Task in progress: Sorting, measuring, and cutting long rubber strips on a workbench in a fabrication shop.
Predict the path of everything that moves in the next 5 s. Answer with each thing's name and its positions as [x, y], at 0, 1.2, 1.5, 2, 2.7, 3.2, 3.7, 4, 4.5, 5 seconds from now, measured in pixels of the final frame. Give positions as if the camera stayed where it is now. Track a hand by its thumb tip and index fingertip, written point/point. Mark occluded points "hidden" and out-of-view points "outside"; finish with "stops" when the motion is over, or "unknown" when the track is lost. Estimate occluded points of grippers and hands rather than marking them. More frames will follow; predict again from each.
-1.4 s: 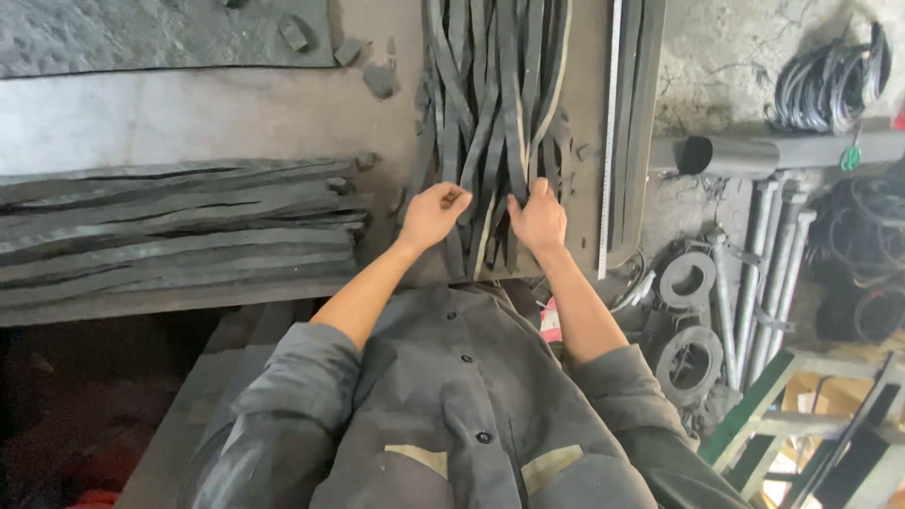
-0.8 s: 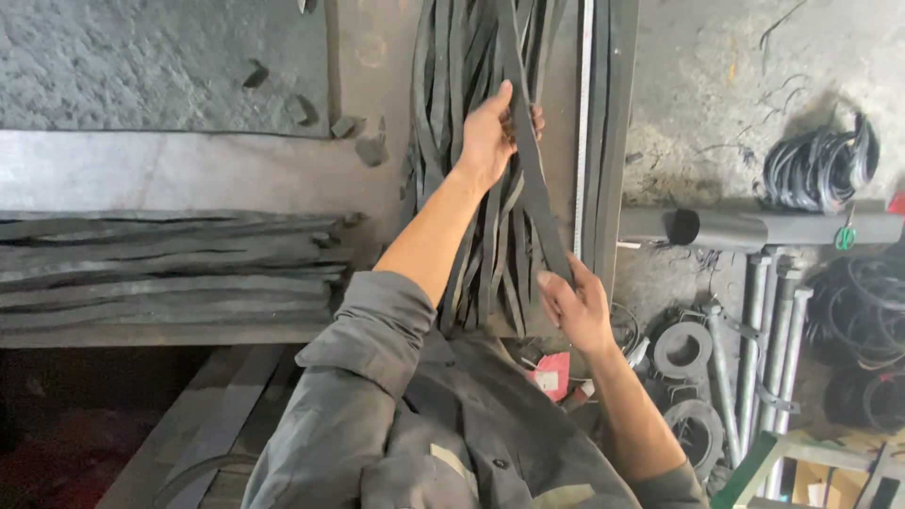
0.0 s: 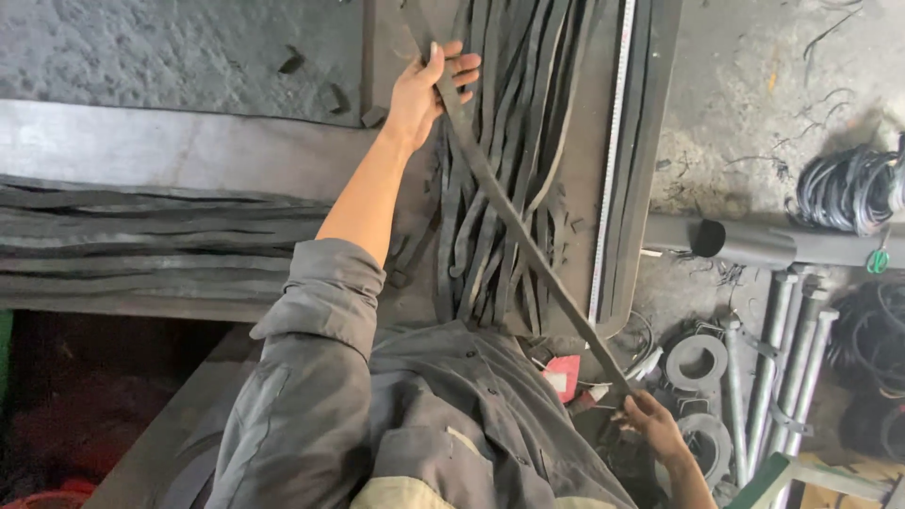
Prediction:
long dark rubber strip: [502, 205] [500, 204] [494, 199] [495, 196] [423, 213] [53, 219] [123, 225] hidden hidden hidden
left hand: [436, 48]/[455, 40] [351, 68]/[363, 66] [347, 73]/[351, 66] [369, 84]/[351, 74] [212, 164]/[208, 141] outside [5, 209]/outside [58, 178]/[24, 173] [423, 232]/[420, 228] [457, 238]/[431, 221]
right hand: [626, 399]/[618, 395] [689, 332]/[671, 341] [677, 328]/[663, 331] [693, 313]/[682, 316] [687, 282]/[677, 292] [357, 236]/[374, 245] [312, 230]/[334, 243] [450, 242]/[479, 236] [479, 239]/[519, 231] [468, 246]/[507, 239]

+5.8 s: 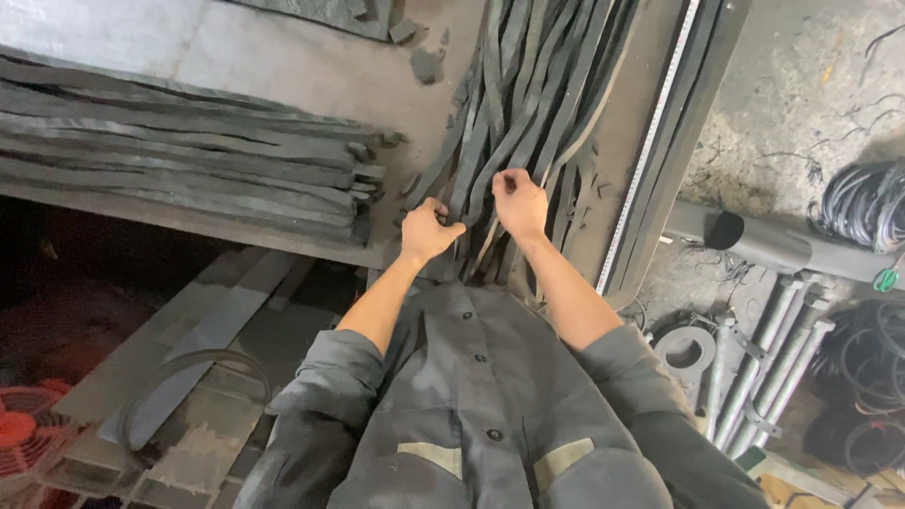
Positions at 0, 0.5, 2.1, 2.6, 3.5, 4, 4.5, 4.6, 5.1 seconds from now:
long dark rubber strip: hidden [483, 124] [446, 126] [436, 167] [182, 165] outside [573, 112] [635, 98] [620, 329]
left hand: [460, 224]/[441, 212] [471, 234]/[450, 195] [343, 362]/[338, 329] unknown
right hand: [496, 174]/[503, 173] [477, 180]/[480, 188] outside outside [408, 188]/[413, 181] [596, 137]/[628, 124] [738, 287]/[720, 262] [723, 310]/[689, 287] [611, 335]/[597, 329]

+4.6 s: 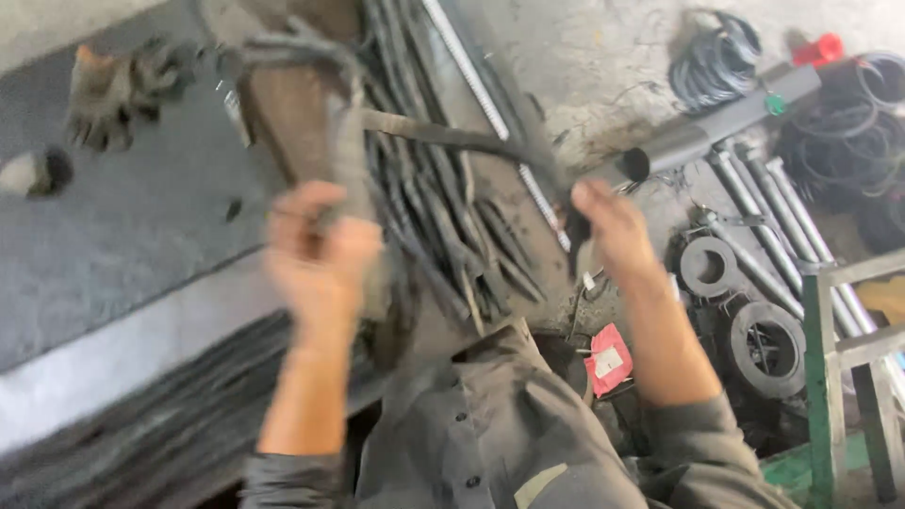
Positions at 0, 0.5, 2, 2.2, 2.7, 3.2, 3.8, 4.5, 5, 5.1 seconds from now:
long dark rubber strip: [396, 126] [618, 290] hidden hidden hidden hidden hidden hidden hidden hidden
long dark rubber strip: hidden hidden hidden hidden [418, 197] [427, 171] [428, 219] [451, 259] [444, 265] [432, 284]
left hand: [371, 235]/[345, 206] [554, 287]/[551, 271] unknown
right hand: [585, 191]/[562, 199] [615, 299]/[604, 305] [554, 207]/[550, 214] [523, 233]/[524, 238] [463, 291]/[474, 271] [495, 258]/[494, 248] [554, 357]/[550, 340] [644, 363]/[650, 353] [651, 340]/[642, 339] [652, 337]/[639, 340]

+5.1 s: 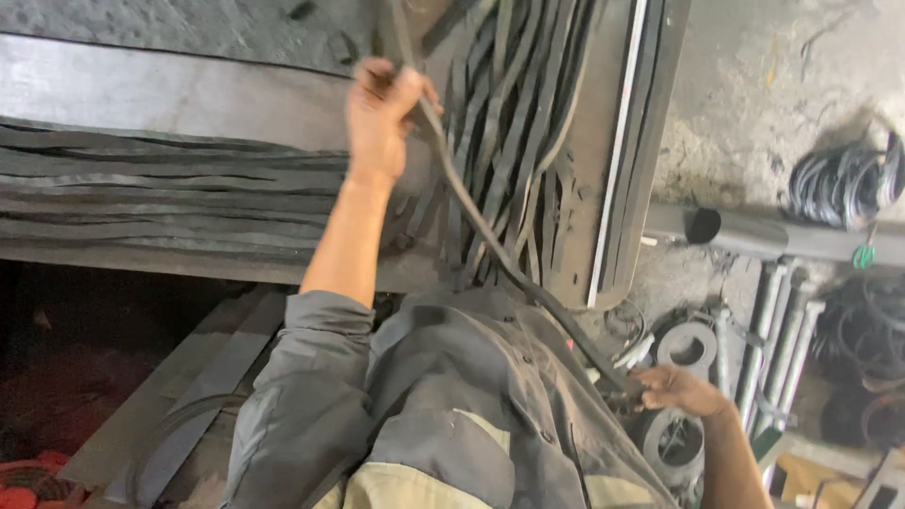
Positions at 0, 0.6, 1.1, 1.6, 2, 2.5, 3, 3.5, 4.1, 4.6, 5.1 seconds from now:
long dark rubber strip: [481, 226] [431, 177] [408, 165] [387, 163] [384, 169] [367, 177] [407, 242] [456, 285] [398, 264] [350, 190] [315, 178]
left hand: [408, 74]/[391, 69] [218, 40]/[227, 42] [206, 56]/[212, 61] [161, 66]/[168, 69] [165, 72]/[175, 86] [168, 76]/[165, 90] [304, 98]/[289, 96] [486, 270]/[483, 248] [412, 239]/[413, 237] [348, 168]/[360, 161] [309, 161]/[325, 160]
right hand: [642, 399]/[625, 390] [650, 310]/[657, 297] [673, 287]/[661, 294] [649, 259]/[638, 282] [644, 246]/[631, 280] [561, 264]/[560, 280] [555, 279]/[548, 274] [489, 254]/[489, 237] [484, 191]/[488, 198] outside outside

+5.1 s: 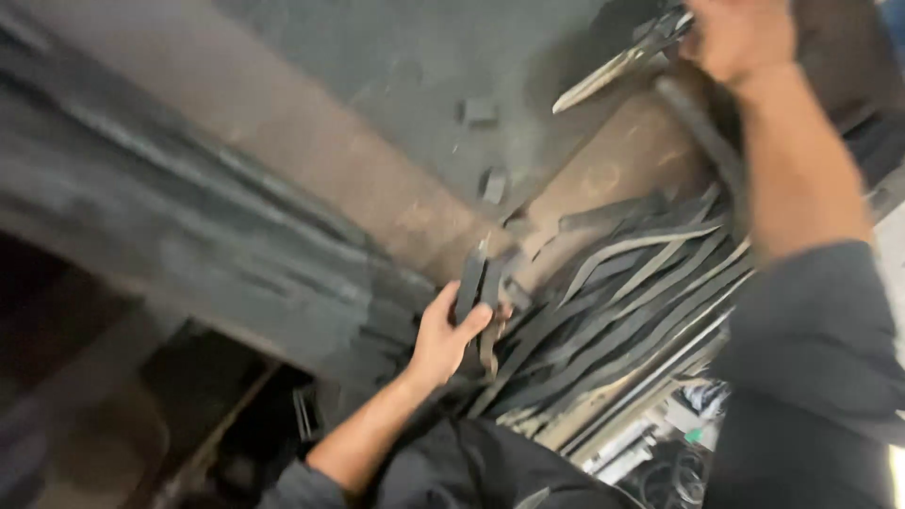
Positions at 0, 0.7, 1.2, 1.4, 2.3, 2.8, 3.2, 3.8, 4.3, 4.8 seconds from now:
long dark rubber strip: [478, 318] [536, 421] [560, 470] [563, 487] [534, 403] [574, 433] [544, 478] [538, 494] [570, 479] [564, 454]
large metal scissors: [648, 48] [639, 439] [653, 474] [640, 453] [581, 368] [631, 398] [622, 401] [609, 405] [599, 408] [576, 342]
left hand: [485, 304]/[487, 290] [580, 406]/[566, 363] [614, 476]/[592, 421] [631, 480]/[609, 431] [604, 360]/[589, 353] [614, 397]/[609, 385] [589, 445]/[583, 423] [602, 465]/[588, 452] [625, 446]/[613, 437] [601, 405]/[604, 418]
right hand: [692, 45]/[699, 21] [593, 434]/[647, 409] [613, 457]/[657, 452] [612, 447]/[637, 450] [561, 385]/[563, 385] [601, 402]/[602, 386] [606, 451]/[601, 430] [644, 454]/[627, 432] [635, 380]/[612, 373] [551, 361]/[574, 356]

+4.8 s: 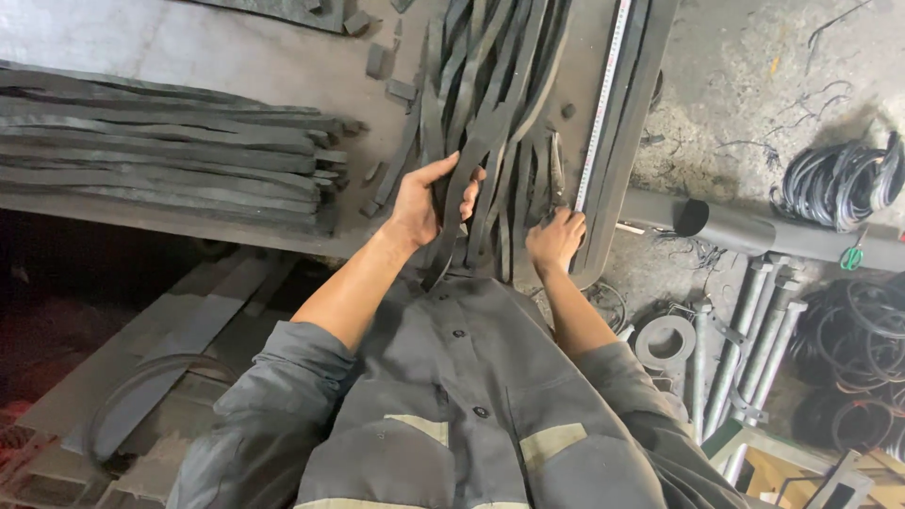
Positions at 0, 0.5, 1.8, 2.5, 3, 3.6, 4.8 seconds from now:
long dark rubber strip: [450, 233] [459, 239] [469, 250] [457, 263] [423, 209] [423, 202] [319, 149]
large metal scissors: [557, 195] [551, 196] [568, 236] [563, 214] [579, 224] [605, 217] [529, 175]
left hand: [451, 153]/[479, 177] [462, 162]/[483, 168] [545, 203]/[535, 200] [522, 179]/[500, 155] [519, 193]/[521, 168] [504, 199]/[525, 172] [147, 54]/[193, 29]
right hand: [538, 227]/[560, 210] [542, 225]/[573, 216] [559, 269]/[570, 287] [546, 236]/[549, 250] [574, 251]/[561, 253] [595, 243]/[583, 231] [393, 209]/[394, 161]

